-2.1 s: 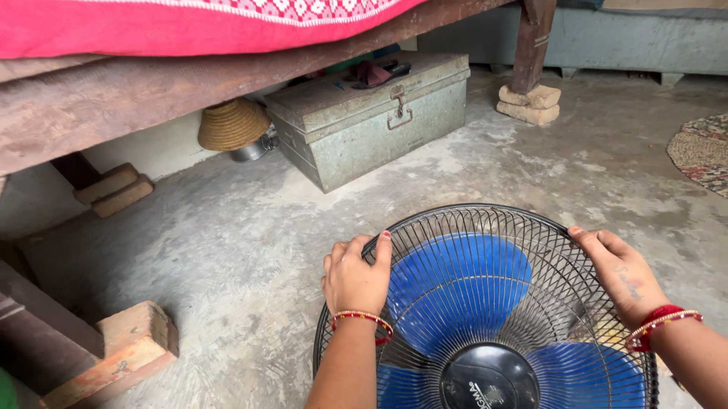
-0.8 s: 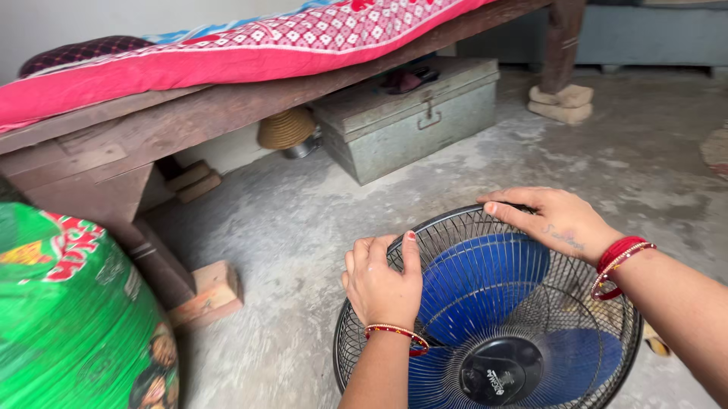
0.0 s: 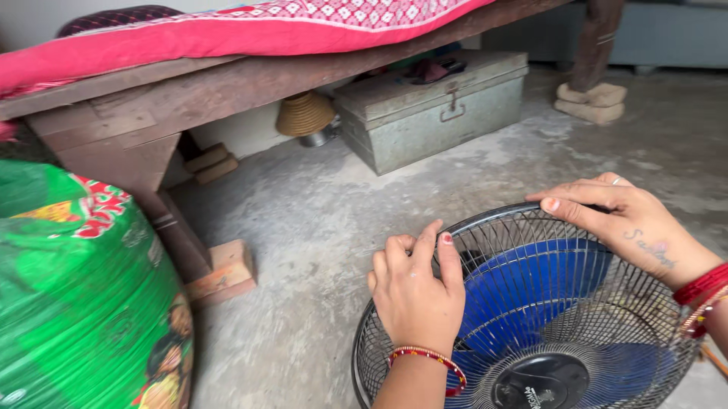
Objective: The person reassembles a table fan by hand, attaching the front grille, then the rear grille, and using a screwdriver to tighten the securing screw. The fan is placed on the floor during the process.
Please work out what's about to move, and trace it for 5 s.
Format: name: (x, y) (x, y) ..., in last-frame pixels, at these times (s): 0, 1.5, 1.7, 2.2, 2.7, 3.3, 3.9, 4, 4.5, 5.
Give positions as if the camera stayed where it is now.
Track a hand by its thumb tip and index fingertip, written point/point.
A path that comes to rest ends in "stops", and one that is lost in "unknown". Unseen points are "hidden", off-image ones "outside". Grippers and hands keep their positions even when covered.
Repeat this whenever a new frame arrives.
table fan with blue blades and black wire grille: (529, 341) (537, 379) (540, 381) (540, 378) (540, 372) (548, 370) (484, 347) (475, 347) (467, 345) (454, 345)
left hand: (446, 242)/(436, 227) (438, 291)/(423, 267) (405, 303)/(412, 274) (349, 320)/(376, 298) (366, 295)/(385, 286) (537, 224)/(526, 224) (423, 228)/(417, 226) (424, 235)/(412, 233) (425, 235)/(396, 230) (409, 252)/(368, 236)
right hand: (547, 210)/(536, 201) (557, 254)/(544, 241) (558, 252)/(543, 239) (565, 236)/(551, 228) (576, 235)/(563, 226) (581, 232)/(561, 215) (618, 242)/(595, 244) (619, 255)/(609, 261) (616, 319)/(580, 313) (589, 346)/(546, 345)

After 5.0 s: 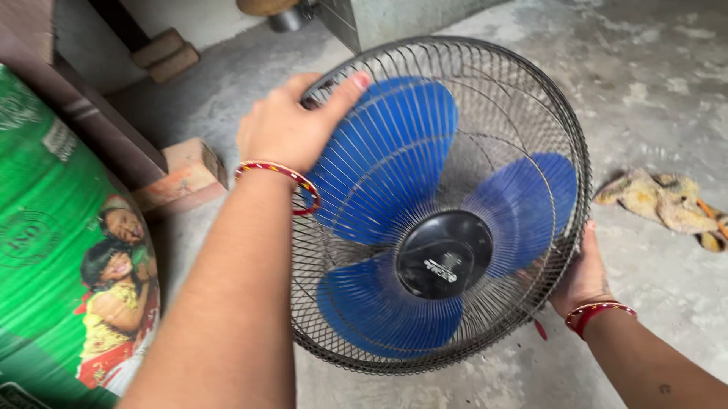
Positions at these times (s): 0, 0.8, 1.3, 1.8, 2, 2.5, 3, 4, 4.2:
table fan with blue blades and black wire grille: (435, 222) (445, 265) (474, 268) (507, 280) (512, 285) (513, 253) (506, 260) (505, 254) (513, 264)
left hand: (366, 84)/(319, 80) (279, 151)/(284, 174) (267, 213)/(279, 226) (301, 233)/(306, 225) (312, 227)/(316, 217) (325, 206)/(325, 206) (343, 187)/(332, 187) (352, 159)/(338, 162) (370, 160)/(359, 158)
right hand: (596, 221)/(544, 225) (631, 212)/(582, 236) (647, 174)/(606, 202) (656, 204)/(623, 223) (660, 219)/(630, 235) (655, 226)/(624, 235) (651, 275)/(641, 249) (640, 227)/(631, 215) (644, 233)/(638, 225)

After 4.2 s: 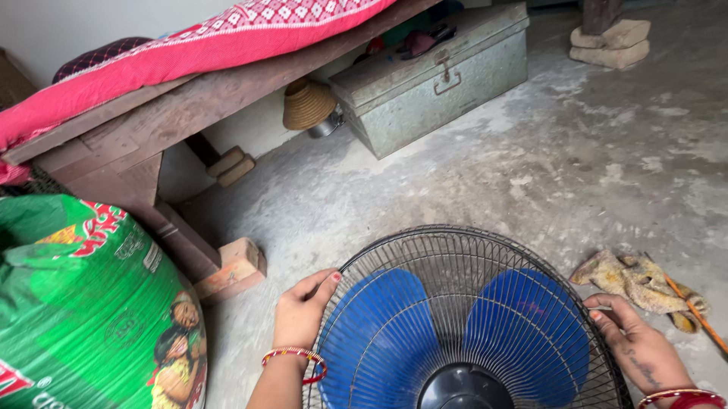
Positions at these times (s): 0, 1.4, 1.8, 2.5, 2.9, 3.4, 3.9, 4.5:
table fan with blue blades and black wire grille: (464, 350) (469, 382) (472, 374) (479, 367) (477, 371) (486, 370) (476, 375) (466, 377)
left hand: (336, 277)/(332, 273) (336, 269)/(336, 268) (338, 259)/(337, 260) (350, 257)/(349, 255) (366, 251)/(365, 257) (372, 251)/(375, 245) (373, 258)/(374, 252) (337, 299)/(335, 307)
right hand: (590, 314)/(589, 305) (588, 295)/(593, 290) (591, 290)/(590, 285) (590, 281)/(592, 286) (601, 298)/(588, 300) (588, 275)/(587, 269) (401, 247)/(395, 227) (406, 235)/(407, 218)

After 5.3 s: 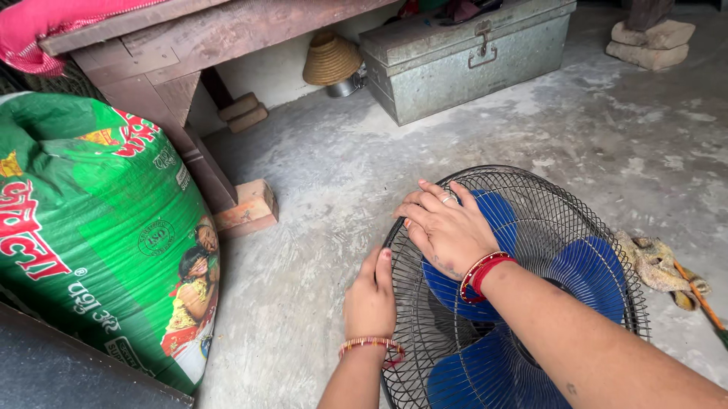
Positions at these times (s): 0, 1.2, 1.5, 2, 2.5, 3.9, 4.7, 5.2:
table fan with blue blades and black wire grille: (514, 307) (525, 294) (521, 291) (513, 295) (510, 296) (439, 275) (435, 255) (427, 267)
left hand: (386, 253)/(382, 247) (395, 234)/(383, 244) (393, 234)/(384, 221) (393, 232)/(393, 213) (438, 243)/(388, 209) (325, 278)/(312, 282) (337, 289)/(334, 304) (344, 279)/(339, 291)
right hand: (410, 228)/(400, 213) (455, 241)/(455, 205) (533, 285)/(550, 251) (634, 351)/(643, 382) (653, 378)/(639, 381) (564, 234)/(555, 248) (485, 179)/(544, 175) (458, 198)/(511, 181)

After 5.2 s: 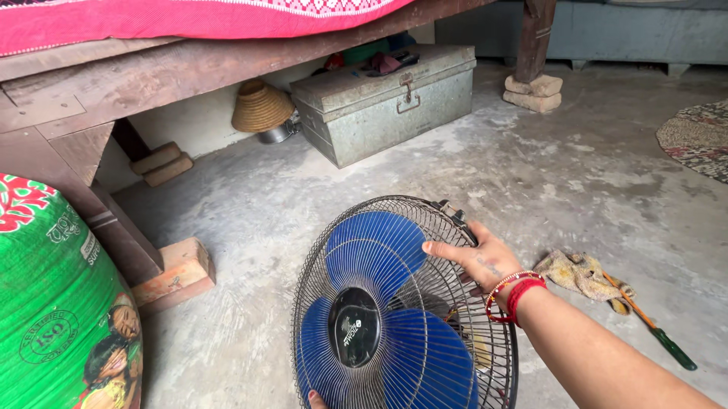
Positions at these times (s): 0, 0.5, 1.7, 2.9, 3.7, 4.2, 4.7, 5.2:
table fan with blue blades and black wire grille: (398, 324) (398, 323) (401, 317) (433, 344) (447, 349) (431, 351) (447, 351) (483, 347)
left hand: (306, 350)/(299, 364) (312, 345)/(300, 354) (377, 295)/(347, 281) (429, 320)/(379, 300) (484, 347)/(424, 319) (598, 316)/(595, 279) (618, 323)/(598, 303) (622, 330)/(603, 311)
right hand: (426, 249)/(469, 225) (436, 264)/(475, 239) (515, 245)/(504, 254) (536, 277)/(529, 285) (549, 281)/(528, 305) (560, 294)/(544, 306) (556, 308)/(546, 312) (633, 327)/(641, 326)

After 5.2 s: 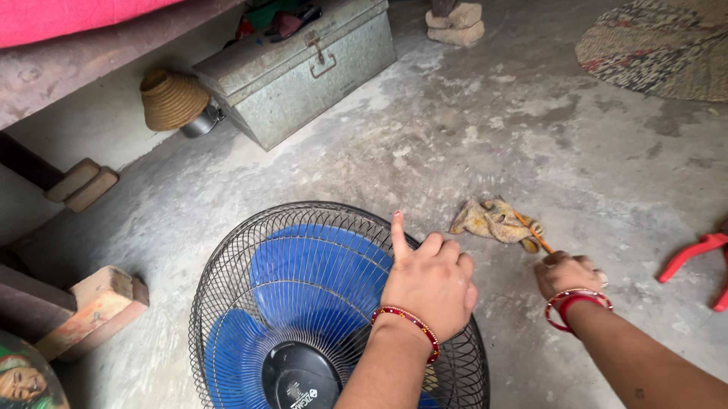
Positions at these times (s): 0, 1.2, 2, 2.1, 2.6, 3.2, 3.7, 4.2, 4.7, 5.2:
table fan with blue blades and black wire grille: (332, 335) (305, 342) (285, 340) (285, 335) (282, 312) (288, 301) (275, 312) (256, 308) (258, 301) (259, 301)
screwdriver with orange shaft and green handle: (546, 249) (460, 236) (404, 219) (401, 215) (393, 230) (401, 221) (367, 217) (364, 198) (357, 202) (359, 205)
left hand: (468, 289)/(456, 271) (410, 264)/(418, 236) (303, 249)/(271, 223) (297, 247)/(266, 221) (275, 233)/(244, 224) (262, 225)/(246, 244) (296, 215)/(245, 233) (317, 222)/(232, 229) (312, 218)/(234, 224) (318, 220)/(236, 226)
right hand: (535, 263)/(546, 259) (434, 274)/(436, 276) (364, 263)/(397, 260) (361, 262)/(394, 258) (414, 244)/(422, 265) (431, 238)/(426, 239) (394, 231)/(389, 233) (397, 210)/(392, 204) (380, 214)/(384, 207) (383, 218)/(389, 212)

